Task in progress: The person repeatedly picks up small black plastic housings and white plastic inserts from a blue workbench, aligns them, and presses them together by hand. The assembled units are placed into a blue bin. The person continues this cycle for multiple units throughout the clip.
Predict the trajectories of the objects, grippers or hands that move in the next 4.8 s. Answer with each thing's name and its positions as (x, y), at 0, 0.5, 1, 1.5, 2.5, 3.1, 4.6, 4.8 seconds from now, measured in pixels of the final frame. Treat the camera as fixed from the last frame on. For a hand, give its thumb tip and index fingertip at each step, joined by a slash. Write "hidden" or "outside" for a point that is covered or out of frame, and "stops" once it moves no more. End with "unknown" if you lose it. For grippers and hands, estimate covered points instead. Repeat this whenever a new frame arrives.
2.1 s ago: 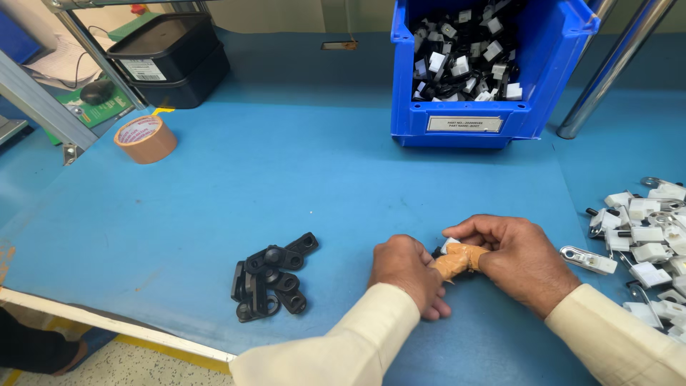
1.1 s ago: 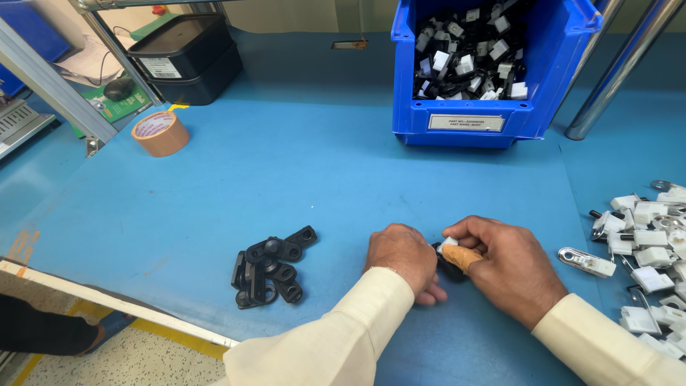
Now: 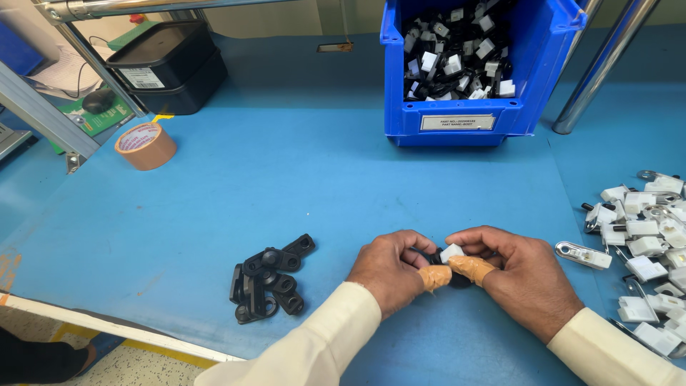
black plastic housing: (452, 273) (437, 257) (447, 270) (446, 268) (440, 274) (437, 271) (442, 274) (426, 264)
white insert with metal tab: (451, 254) (446, 248) (447, 246) (446, 245) (443, 249) (443, 246) hidden (430, 263)
left hand: (446, 276)/(435, 254) (433, 273)/(429, 275) (426, 258)/(432, 266) (447, 271)/(422, 257) (427, 263)/(430, 269) (424, 271)/(414, 253) (460, 299)/(441, 264) (438, 280)/(418, 248)
right hand: (453, 258)/(450, 244) (459, 258)/(441, 239) (451, 255)/(445, 237) (443, 251)/(441, 240) (447, 265)/(434, 234) (442, 260)/(437, 233) (464, 269)/(457, 252) (468, 249)/(461, 254)

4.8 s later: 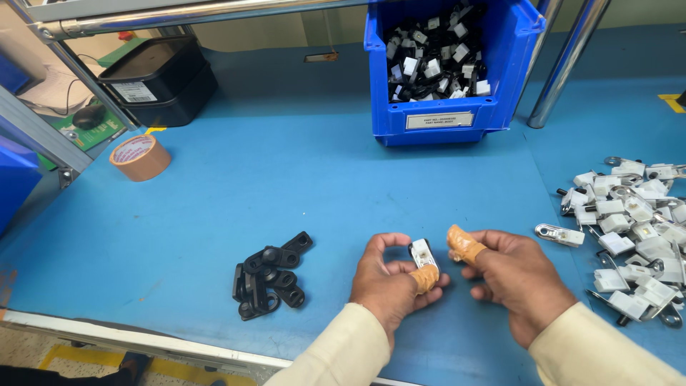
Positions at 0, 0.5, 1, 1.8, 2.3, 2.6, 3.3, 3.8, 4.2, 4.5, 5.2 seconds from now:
black plastic housing: (419, 255) (425, 261) (425, 255) (435, 254) (425, 249) (436, 259) (443, 242) (444, 242) (443, 246) (442, 249) (444, 234)
white insert with metal tab: (422, 254) (429, 263) (429, 254) (436, 249) (424, 245) (430, 245) (444, 245) (447, 246) (445, 247) (444, 250) (444, 235)
left hand: (431, 270)/(410, 241) (436, 283)/(428, 255) (437, 273)/(428, 245) (442, 262)/(430, 240) (436, 256)/(416, 240) (427, 267)/(428, 239) (433, 266)/(433, 250) (438, 266)/(438, 253) (445, 259)/(437, 255) (441, 265)/(433, 259) (432, 265)/(435, 244)
right hand: (458, 239)/(452, 245) (449, 263)/(442, 269) (451, 268)/(444, 269) (467, 251)/(449, 257) (455, 246)/(446, 258) (459, 253)/(451, 254) (472, 252)/(453, 240) (469, 247)/(458, 243) (463, 234)/(456, 240) (462, 226)/(454, 236) (477, 247)/(458, 242)

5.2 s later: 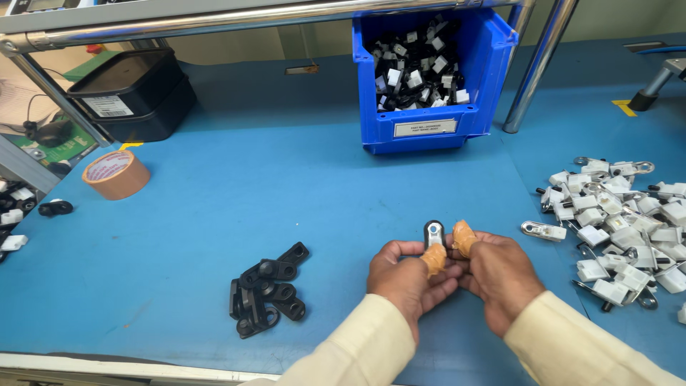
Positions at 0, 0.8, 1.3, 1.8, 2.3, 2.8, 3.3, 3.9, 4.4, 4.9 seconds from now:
black plastic housing: (434, 237) (439, 254) (435, 253) (439, 255) (445, 84) hidden hidden hidden hidden hidden
white insert with metal tab: (434, 238) (441, 256) (434, 251) (443, 252) (434, 78) hidden hidden hidden hidden hidden
black plastic housing: (234, 298) (234, 298) (234, 298) (234, 298) (234, 298) (234, 298) (226, 293) (354, 268) (370, 280) (388, 281)
white insert with metal tab: (543, 231) (543, 231) (543, 231) (543, 231) (543, 231) (543, 231) (543, 231) (513, 244) (482, 240) (456, 248)
left hand: (426, 267)/(427, 247) (442, 270)/(431, 264) (422, 266)/(425, 262) (440, 270)/(426, 243) (401, 268)/(391, 252) (204, 286)/(192, 281) (229, 314)/(226, 304) (364, 285)/(352, 254) (369, 293)/(361, 280) (383, 276)/(390, 264)
right hand: (466, 248)/(447, 244) (456, 236)/(447, 239) (466, 283)/(446, 258) (462, 241)/(452, 243) (462, 96)/(456, 98) (543, 228)/(539, 208) (544, 205)/(536, 191) (522, 252)/(514, 234) (469, 250)/(482, 230) (454, 256)/(461, 232)

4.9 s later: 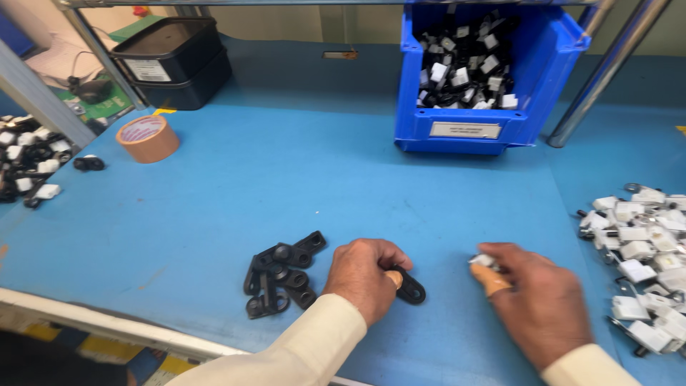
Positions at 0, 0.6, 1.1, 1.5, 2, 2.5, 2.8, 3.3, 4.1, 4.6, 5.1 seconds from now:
black plastic housing: (405, 285) (462, 282) (457, 277) (454, 273) (449, 267) (461, 279) (458, 275) (456, 274) (433, 269) (446, 274) (442, 266)
white insert with metal tab: (483, 262) (474, 260) (470, 263) (465, 268) (464, 263) (465, 256) (467, 257) (461, 264) (437, 264) (447, 272) (442, 265)
left hand: (397, 278)/(406, 266) (450, 277)/(434, 266) (436, 268)/(433, 283) (434, 266)/(434, 264) (437, 294)/(436, 290) (446, 279)/(443, 282) (436, 266)/(445, 277) (444, 278)/(440, 271) (433, 279)/(419, 254) (448, 287)/(439, 260) (442, 281)/(430, 258)
right hand: (475, 268)/(486, 244) (467, 274)/(470, 251) (464, 281)/(465, 249) (464, 280)/(457, 255) (478, 280)/(456, 246) (462, 261)/(451, 249) (462, 266)/(460, 248) (460, 249)/(457, 249) (463, 252)/(454, 265) (470, 272)/(451, 267) (468, 297)/(457, 283)

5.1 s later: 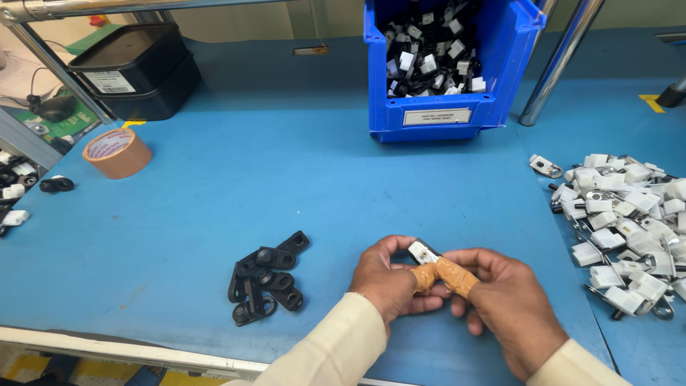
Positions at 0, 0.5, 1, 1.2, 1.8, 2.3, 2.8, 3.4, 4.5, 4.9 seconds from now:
black plastic housing: (426, 253) (430, 257) (436, 247) (440, 245) (442, 246) (442, 253) (437, 256) (444, 266) hidden hidden
white insert with metal tab: (422, 253) (425, 255) (437, 247) (441, 245) (443, 245) (445, 252) (436, 253) (447, 261) hidden hidden
black plastic housing: hidden hidden hidden hidden hidden hidden (253, 293) (253, 293) (253, 294) (278, 241)
left hand: (428, 268)/(415, 247) (438, 266)/(424, 254) (422, 253)/(425, 251) (429, 254)/(434, 249) (431, 244)/(433, 252) (436, 268)/(432, 263) (423, 262)/(426, 262) (439, 288)/(422, 253) (266, 310)/(246, 294) (265, 249)/(259, 227)
right hand: (455, 280)/(443, 268) (457, 260)/(447, 267) (468, 229)/(454, 234) (460, 242)/(452, 250) (462, 238)/(450, 250) (462, 240)/(453, 245) (461, 277)/(443, 240) (468, 246)/(458, 249) (430, 281)/(424, 269) (432, 285)/(423, 269)

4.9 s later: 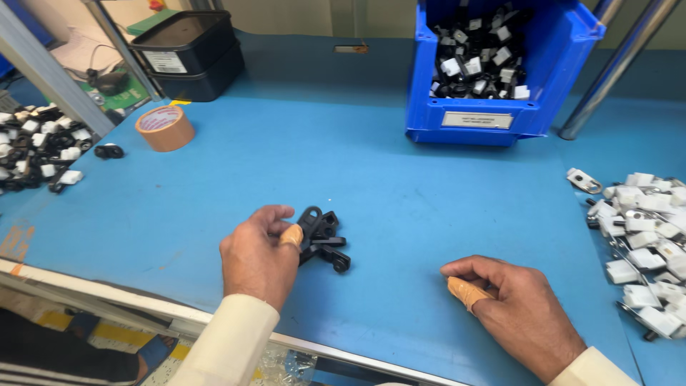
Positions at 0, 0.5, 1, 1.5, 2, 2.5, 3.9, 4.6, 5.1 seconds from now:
black plastic housing: (307, 225) (429, 262) (448, 289) (449, 291) (451, 291) (455, 283) (471, 268) (466, 269) (463, 270)
white insert with metal tab: (622, 271) (622, 271) (619, 268) (609, 264) (623, 270) (492, 263) (484, 268) (477, 271) (474, 267)
left hand: (294, 231)/(290, 210) (422, 260)/(427, 250) (437, 285)/(444, 272) (437, 285)/(443, 273) (432, 290)/(436, 277) (445, 280)/(435, 265) (456, 272)/(453, 288) (451, 272)/(453, 267) (461, 298)/(456, 293)
right hand: (453, 286)/(445, 271) (637, 282)/(639, 248) (628, 287)/(632, 255) (624, 258)/(606, 223) (613, 281)/(615, 258) (488, 273)/(497, 251) (486, 286)/(492, 254) (494, 284)/(477, 259) (485, 280)/(469, 252)

